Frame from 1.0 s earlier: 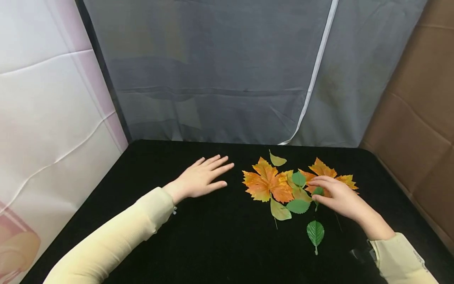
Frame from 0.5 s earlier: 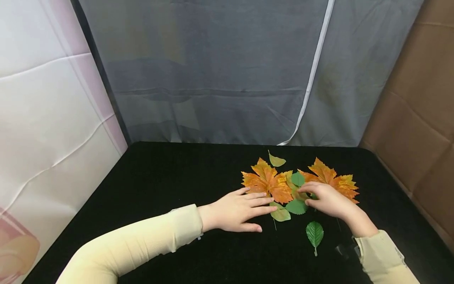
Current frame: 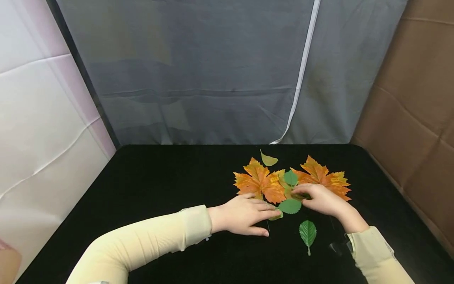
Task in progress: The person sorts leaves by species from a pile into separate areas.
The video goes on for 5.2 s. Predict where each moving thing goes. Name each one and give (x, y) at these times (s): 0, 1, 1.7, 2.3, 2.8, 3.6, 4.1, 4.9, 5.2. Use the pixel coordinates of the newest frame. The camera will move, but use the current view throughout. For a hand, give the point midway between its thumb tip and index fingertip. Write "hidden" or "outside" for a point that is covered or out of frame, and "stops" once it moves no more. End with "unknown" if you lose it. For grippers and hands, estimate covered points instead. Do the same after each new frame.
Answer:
small orange leaf with pale green underside: (277, 215) (275, 219) (271, 213) (256, 201) (248, 198) (231, 183) (215, 171) (188, 151) (184, 154)
small orange leaf with pale green underside: (294, 193) (292, 192) (296, 198) (302, 198) (298, 199) (296, 202) stops
left hand: (264, 222) (259, 223) (257, 209) (245, 194) (239, 191) (222, 176) (206, 167) (177, 148) (175, 149)

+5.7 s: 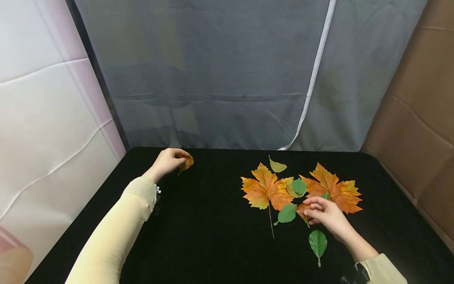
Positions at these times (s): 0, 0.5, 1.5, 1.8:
small orange leaf with pale green underside: (187, 163) (175, 168) stops
small orange leaf with pale green underside: (303, 211) (303, 211) (313, 196) (309, 183)
left hand: (178, 157) (167, 163) (166, 167) (164, 169)
right hand: (293, 206) (293, 205) (303, 192) (300, 180)

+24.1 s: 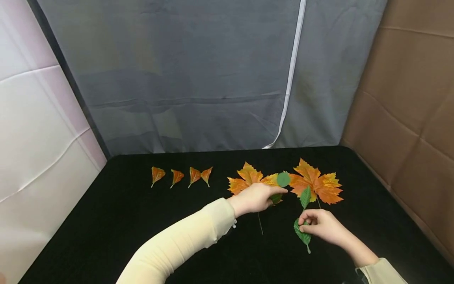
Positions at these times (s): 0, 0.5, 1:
light green oval leaf: (277, 198) (272, 195) (260, 190)
left hand: (268, 195) (264, 194) (252, 188)

